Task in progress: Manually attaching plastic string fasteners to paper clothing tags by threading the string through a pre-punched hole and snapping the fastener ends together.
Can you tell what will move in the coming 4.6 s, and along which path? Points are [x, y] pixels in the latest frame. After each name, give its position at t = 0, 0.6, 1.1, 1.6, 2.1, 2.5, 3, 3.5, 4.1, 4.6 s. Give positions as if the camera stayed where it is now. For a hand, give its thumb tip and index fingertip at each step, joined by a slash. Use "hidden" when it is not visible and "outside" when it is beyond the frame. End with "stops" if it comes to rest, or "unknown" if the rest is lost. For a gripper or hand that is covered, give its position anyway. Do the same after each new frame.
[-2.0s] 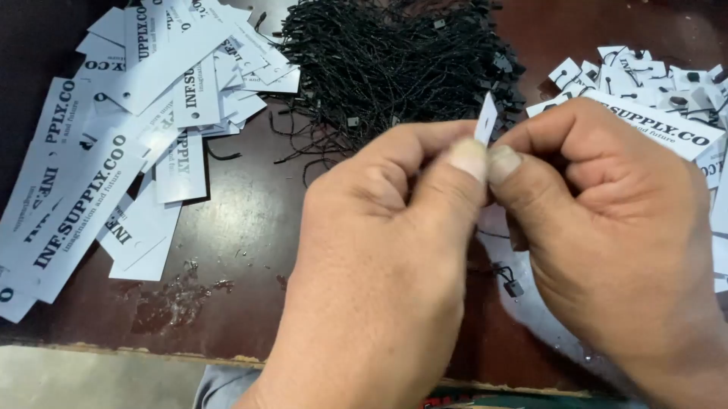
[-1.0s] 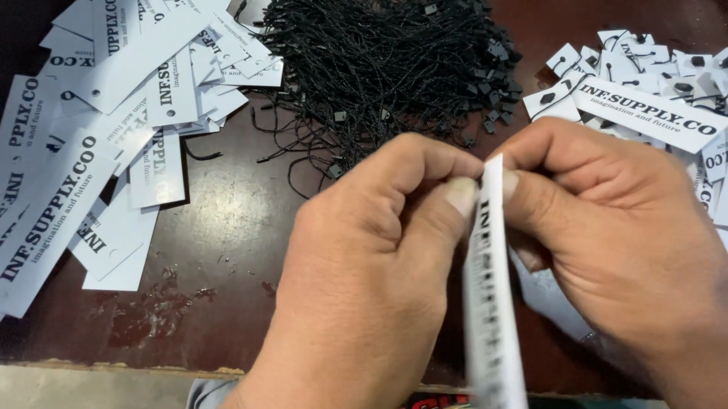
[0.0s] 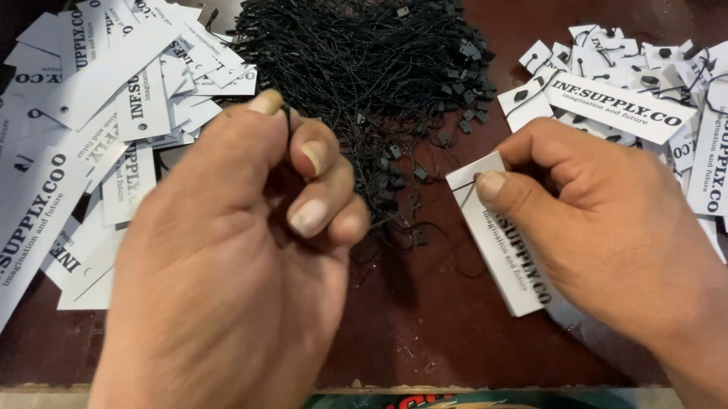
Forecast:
white paper clothing tag: [500, 235] [498, 196] [518, 243] [530, 229] [524, 271] [526, 227] [485, 193] [511, 207] [482, 213] [495, 226]
black string fastener: [375, 216] [479, 178] [486, 187] [503, 195] [463, 194] [482, 184] [488, 182] [485, 170] [476, 167] [488, 164]
left hand: [311, 114]/[317, 128] [462, 202]/[448, 218] [483, 215]/[467, 237] [471, 209]/[469, 246] [456, 223]/[443, 244] [466, 209]/[459, 236] [479, 201]/[472, 217] [442, 200]/[449, 214] [463, 212]/[458, 225] [462, 205]/[441, 222]
right hand: [496, 176]/[491, 197] [480, 204]/[470, 169] [495, 182]/[476, 168] [501, 214]/[476, 191] [469, 204]/[460, 201] [493, 195]/[477, 199] [490, 196]/[460, 200] [520, 164]/[503, 155] [495, 187]/[474, 179] [502, 189]/[484, 167]

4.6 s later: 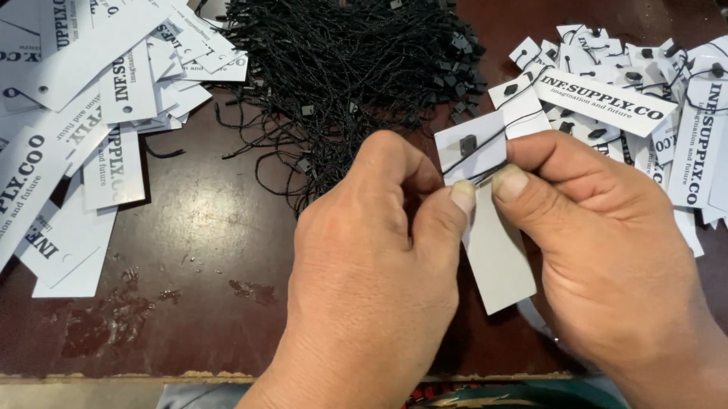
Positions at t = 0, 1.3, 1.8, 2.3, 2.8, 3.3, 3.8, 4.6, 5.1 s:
white paper clothing tag: [487, 214] [547, 108] stops
black string fastener: [480, 153] [546, 73] stops
black string fastener: hidden [451, 248] [451, 248] [451, 248] [451, 248] [451, 248] [449, 222] [505, 169] [472, 143]
left hand: [455, 190]/[435, 208] [100, 111]/[115, 103] [270, 191]/[275, 184] [269, 185]/[280, 184] [278, 195]/[281, 191] [288, 200]/[289, 200] [297, 204]/[298, 202] [455, 194]/[455, 201] [286, 127]/[290, 134]

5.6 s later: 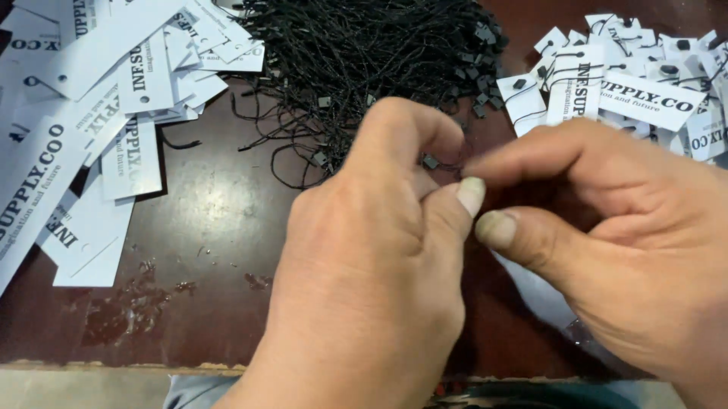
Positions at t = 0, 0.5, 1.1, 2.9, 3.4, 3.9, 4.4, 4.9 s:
white paper clothing tag: [111, 43] [111, 43] [92, 38] [642, 100] [519, 256] [498, 212] [479, 274] [510, 267]
black string fastener: [461, 170] [478, 211] [493, 202] hidden hidden hidden hidden hidden
left hand: [465, 188]/[453, 144] [455, 183]/[443, 112] [82, 62]/[39, 41] [411, 188]/[402, 191] [457, 176]/[432, 183] [493, 131]/[476, 134] [483, 170]/[472, 172] [472, 165]/[450, 179]
right hand: [479, 220]/[475, 186] [472, 211]/[473, 216] [496, 178]/[500, 177] unknown

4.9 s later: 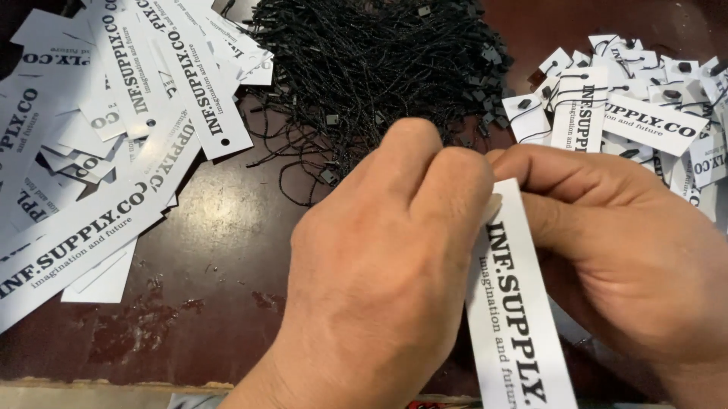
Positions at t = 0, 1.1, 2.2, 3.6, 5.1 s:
white paper clothing tag: [518, 301] [597, 224] [508, 184] [535, 174] outside
black string fastener: hidden [545, 148] [511, 161] [519, 153] hidden
left hand: [480, 196]/[458, 210] [512, 197]/[493, 199] [483, 161]/[472, 176] [509, 156]/[511, 188] [299, 159]/[300, 171]
right hand: [482, 196]/[474, 195] [575, 142]/[541, 161] [499, 207]/[510, 131] [527, 202]/[499, 133] [556, 163]/[561, 126]

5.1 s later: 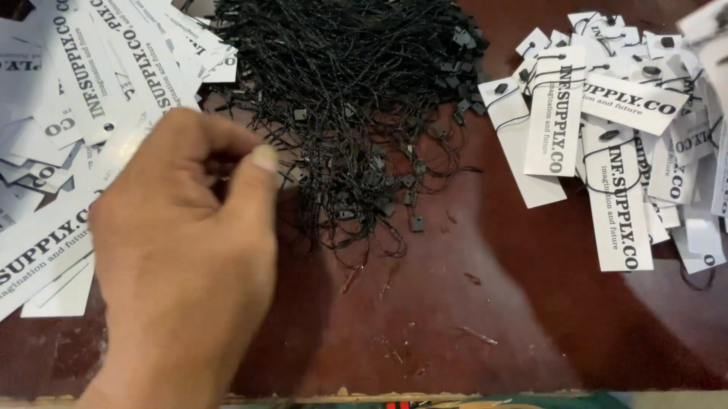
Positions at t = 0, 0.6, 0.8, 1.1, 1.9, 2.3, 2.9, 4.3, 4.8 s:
white paper clothing tag: [711, 51] [569, 110] stops
black string fastener: hidden [415, 179] [415, 179] [425, 175] [456, 192] [441, 157] [497, 121] [465, 119] [508, 98]
left hand: [269, 157]/[270, 169] [244, 162]/[243, 168] [249, 166]/[249, 171] [252, 168]/[253, 177] [431, 190]/[470, 149] [394, 137]/[402, 150] [461, 149]/[464, 130] [467, 152]/[456, 144] [385, 135]/[354, 37]
right hand: [535, 148]/[538, 109] [436, 187]/[428, 142] [433, 190]/[423, 158] [440, 181]/[439, 154] [485, 183]/[472, 171] [483, 160]/[466, 144] [571, 78]/[551, 91] [477, 61]/[487, 73] unknown

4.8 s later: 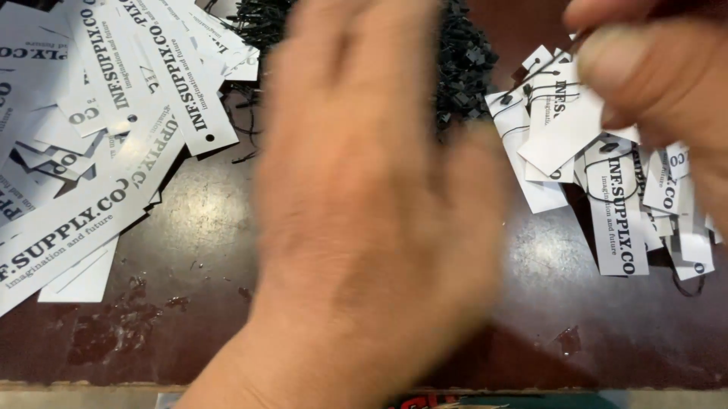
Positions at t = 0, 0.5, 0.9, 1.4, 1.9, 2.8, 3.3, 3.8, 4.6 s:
white paper clothing tag: [184, 85] [184, 85] [184, 85] [184, 85] [184, 85] [379, 124] [503, 149] [520, 225] [486, 261]
black string fastener: [518, 112] [541, 102] [487, 132] [474, 162] [459, 199] [484, 214] hidden hidden hidden
left hand: [405, 141]/[383, 48] [374, 148]/[358, 88] [367, 139]/[367, 103] [452, 162]/[461, 147] [439, 168]/[443, 156] [52, 113]/[71, 18] [323, 187]/[340, 132] [409, 182]/[421, 166] [459, 180]/[450, 198]

